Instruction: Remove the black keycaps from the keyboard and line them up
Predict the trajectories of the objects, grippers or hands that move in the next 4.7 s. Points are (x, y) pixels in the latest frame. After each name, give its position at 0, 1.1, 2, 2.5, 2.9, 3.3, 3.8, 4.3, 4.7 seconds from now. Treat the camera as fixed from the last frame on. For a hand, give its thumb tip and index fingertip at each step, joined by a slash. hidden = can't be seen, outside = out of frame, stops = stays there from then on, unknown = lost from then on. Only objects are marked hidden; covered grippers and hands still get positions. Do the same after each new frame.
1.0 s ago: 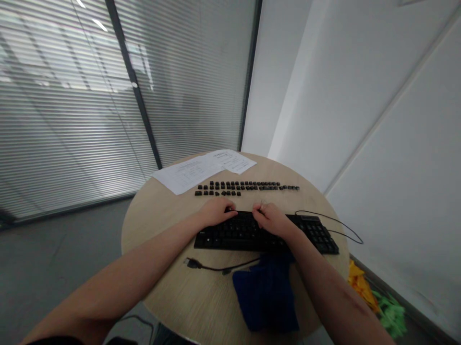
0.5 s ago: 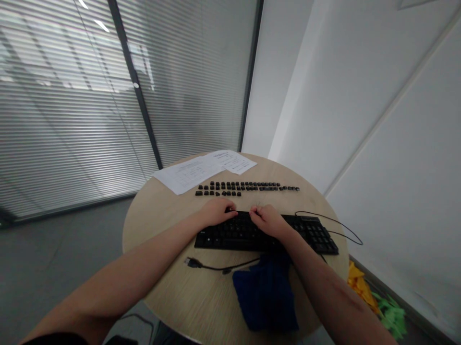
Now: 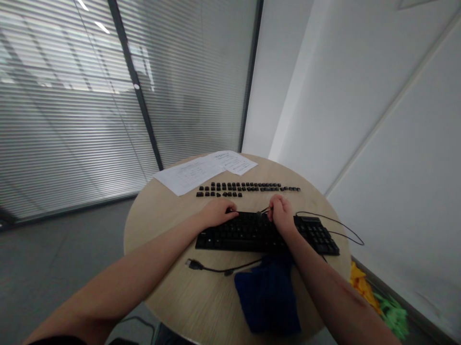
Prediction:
wire keycap puller: (270, 207) (264, 206) (270, 203) (270, 203) (273, 202) (272, 213) (271, 215) (271, 218) (276, 215)
black keycap: (259, 214) (240, 211) (246, 193) stops
left hand: (237, 214)/(234, 215) (240, 214)/(242, 212) (243, 196)/(243, 196) (244, 194)/(243, 193) (235, 203)/(233, 205) (239, 212)/(239, 212) stops
right hand: (268, 201)/(268, 211) (261, 203)/(261, 212) (271, 195)/(269, 204) (271, 195)/(269, 204) (275, 194)/(273, 203) (269, 206)/(271, 216) (270, 206)/(271, 216) (266, 215)/(269, 226) (280, 205)/(278, 216)

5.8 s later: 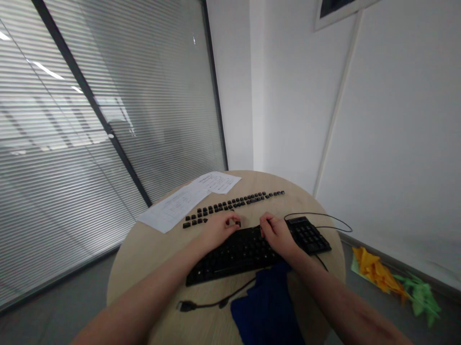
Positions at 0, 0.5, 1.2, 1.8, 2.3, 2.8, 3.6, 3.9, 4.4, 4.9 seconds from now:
wire keycap puller: (262, 225) (266, 221) (264, 222) (266, 217) (268, 224) (264, 228) (271, 220) (264, 225) (254, 235) (258, 228)
black keycap: (238, 223) (240, 207) (238, 208) stops
left hand: (237, 225)/(239, 222) (239, 212)/(240, 212) (237, 211)/(237, 211) (230, 210)/(228, 212) (224, 230)/(225, 232) (225, 233)/(229, 235) (225, 233)/(228, 236) (226, 233)/(229, 233) (242, 242)/(243, 239) (237, 242)/(240, 239)
right hand: (259, 220)/(262, 231) (264, 217)/(266, 227) (264, 218)/(266, 229) (265, 217)/(266, 221) (266, 219)/(267, 225) (262, 223)/(264, 229) (266, 218)/(267, 225) (263, 220)/(265, 226) (253, 231)/(253, 235) (257, 225)/(258, 232)

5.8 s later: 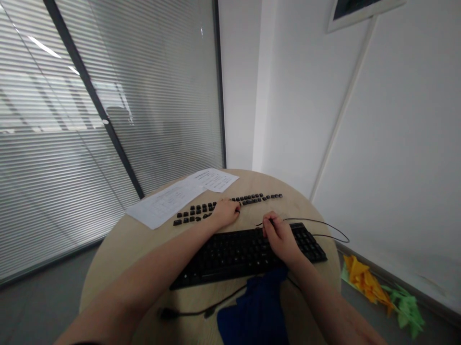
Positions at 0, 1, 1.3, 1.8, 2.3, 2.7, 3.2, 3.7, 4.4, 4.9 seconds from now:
left hand: (237, 212)/(238, 212) (232, 213)/(231, 213) (220, 228)/(220, 230) (215, 226)/(211, 231) (216, 227)/(212, 233) (217, 231)/(213, 237) stops

